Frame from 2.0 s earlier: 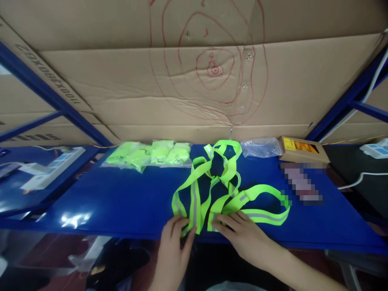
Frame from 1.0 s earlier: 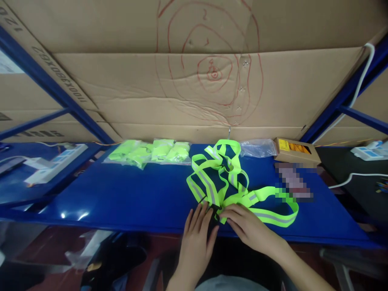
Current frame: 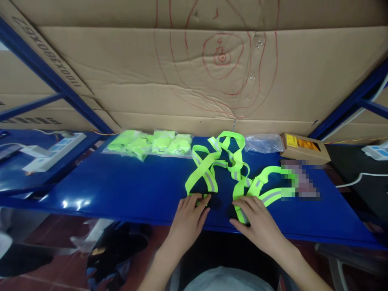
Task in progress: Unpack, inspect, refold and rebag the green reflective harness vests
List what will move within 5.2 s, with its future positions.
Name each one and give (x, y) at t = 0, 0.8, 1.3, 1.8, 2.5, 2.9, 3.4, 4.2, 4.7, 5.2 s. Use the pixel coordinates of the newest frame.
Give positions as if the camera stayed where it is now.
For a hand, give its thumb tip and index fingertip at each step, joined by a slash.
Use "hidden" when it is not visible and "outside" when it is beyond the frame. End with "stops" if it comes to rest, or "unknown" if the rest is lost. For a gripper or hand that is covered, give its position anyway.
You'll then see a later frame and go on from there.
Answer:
green reflective harness vest: (233, 175) (230, 173) (230, 174) (230, 176) (226, 180) (227, 180) (225, 182) (224, 179) (223, 181) (226, 179)
left hand: (205, 207)/(211, 195) (210, 212)/(214, 199) (212, 216)/(219, 205) (233, 236)/(236, 214) (239, 237)/(236, 220) (194, 151)/(200, 148) (218, 140)/(217, 135) (220, 128)/(223, 126) (211, 129)/(219, 126) (208, 138)/(213, 136)
right hand: (233, 217)/(232, 204) (237, 227)/(231, 207) (242, 215)/(241, 210) (242, 220)/(232, 205) (259, 188)/(254, 181) (241, 156)/(233, 155) (231, 135)/(233, 131) (235, 125)/(233, 126) (236, 136)/(235, 132) (247, 131)/(242, 130)

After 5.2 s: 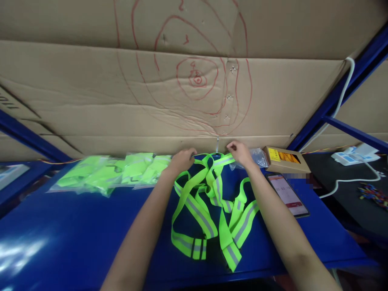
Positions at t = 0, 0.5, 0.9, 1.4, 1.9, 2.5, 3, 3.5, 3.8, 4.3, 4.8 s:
left hand: (192, 159)/(197, 155) (205, 161)/(213, 160) (207, 162)/(208, 163) (210, 159)/(205, 163) (215, 168)/(216, 164) (213, 171)/(226, 172) (218, 188)/(233, 192) (206, 180)/(221, 177) (205, 170)/(218, 170) (217, 191)/(226, 196) (226, 178)/(230, 183)
right hand: (231, 148)/(227, 147) (219, 166)/(217, 162) (227, 158)/(219, 160) (219, 166)/(214, 165) (216, 197)/(214, 185) (224, 200)/(226, 187) (233, 202)/(231, 204) (225, 210)/(227, 211) (228, 210)/(231, 210) (234, 203)/(236, 203) (234, 224)/(237, 199)

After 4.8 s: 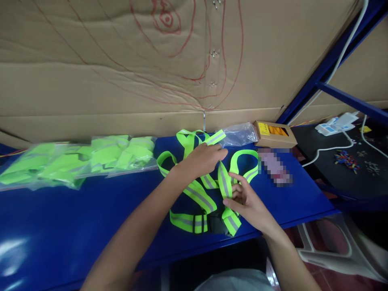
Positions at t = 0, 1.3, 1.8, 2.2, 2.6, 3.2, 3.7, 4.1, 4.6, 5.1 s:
left hand: (215, 156)/(219, 161) (206, 166)/(221, 166) (207, 152)/(218, 148) (221, 165)/(231, 166) (212, 170)/(221, 164) (206, 163)/(215, 160) (161, 177)/(166, 157) (192, 178)/(182, 160) (179, 185)/(166, 169) (210, 185)/(207, 171)
right hand: (225, 200)/(227, 176) (232, 193)/(224, 184) (232, 187)/(226, 193) (228, 182)/(234, 166) (224, 180)/(223, 168) (211, 203)/(208, 190) (239, 192)/(236, 170) (218, 203)/(210, 183) (223, 183)/(227, 162) (209, 188)/(208, 170)

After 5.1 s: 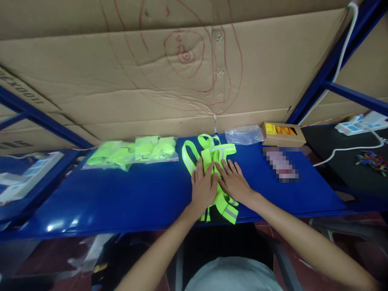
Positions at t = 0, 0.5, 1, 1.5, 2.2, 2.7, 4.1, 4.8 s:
green reflective harness vest: (215, 174) (213, 178) (212, 181) (212, 182) (206, 182) (205, 185) (216, 186) (218, 188)
left hand: (216, 175)/(215, 164) (186, 212)/(188, 202) (212, 233)/(209, 215) (208, 227)/(213, 220) (208, 210)/(207, 208) (210, 223)/(207, 207) (200, 218)/(205, 202) (203, 226)/(208, 204)
right hand: (216, 178)/(216, 164) (246, 197)/(238, 181) (228, 226)/(217, 205) (225, 231)/(217, 210) (219, 205)/(216, 199) (221, 213)/(216, 204) (221, 205)/(216, 203) (218, 226)/(217, 207)

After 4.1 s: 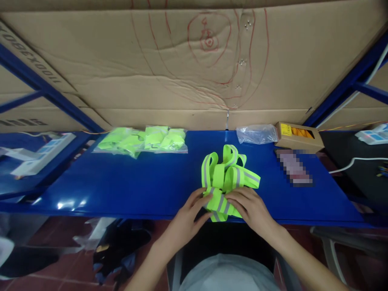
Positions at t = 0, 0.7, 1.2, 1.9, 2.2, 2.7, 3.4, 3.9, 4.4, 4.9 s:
green reflective harness vest: (226, 183) (228, 185) (228, 186) (227, 185) (229, 184) (229, 183) (229, 184) (229, 185) (232, 186) (232, 187)
left hand: (207, 213)/(213, 198) (209, 221)/(216, 199) (211, 222)/(216, 199) (215, 218)/(216, 194) (217, 202)/(216, 193) (218, 199)/(217, 193) (222, 198)/(223, 192) (223, 199)/(225, 192) stops
right hand: (230, 202)/(225, 200) (226, 223)/(225, 204) (228, 221)/(225, 202) (224, 213)/(223, 197) (229, 199)/(226, 197) (233, 192)/(228, 193) (249, 189)/(242, 184) (241, 188)/(230, 185) (251, 215)/(248, 199) (248, 214)/(241, 201)

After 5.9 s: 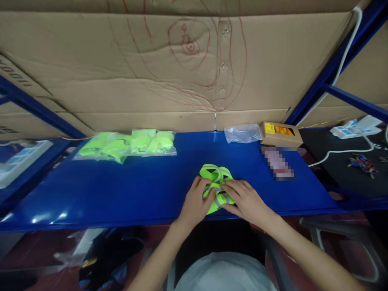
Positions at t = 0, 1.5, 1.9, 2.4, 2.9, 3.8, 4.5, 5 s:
green reflective harness vest: (217, 188) (214, 180) (209, 170) (213, 158) (213, 152) (216, 164) (199, 149) (203, 153)
left hand: (214, 189)/(212, 186) (211, 172)/(207, 173) (201, 154)/(203, 152) (205, 156)/(198, 144) (176, 135)/(179, 141) (203, 171)/(207, 152) (195, 149)/(198, 152) (206, 160)/(211, 160)
right hand: (222, 204)/(218, 187) (217, 196)/(215, 169) (215, 177)/(211, 155) (221, 147)/(219, 152) (238, 144)/(233, 143) (223, 147)/(216, 156) (238, 140)/(236, 131) (217, 161)/(216, 156)

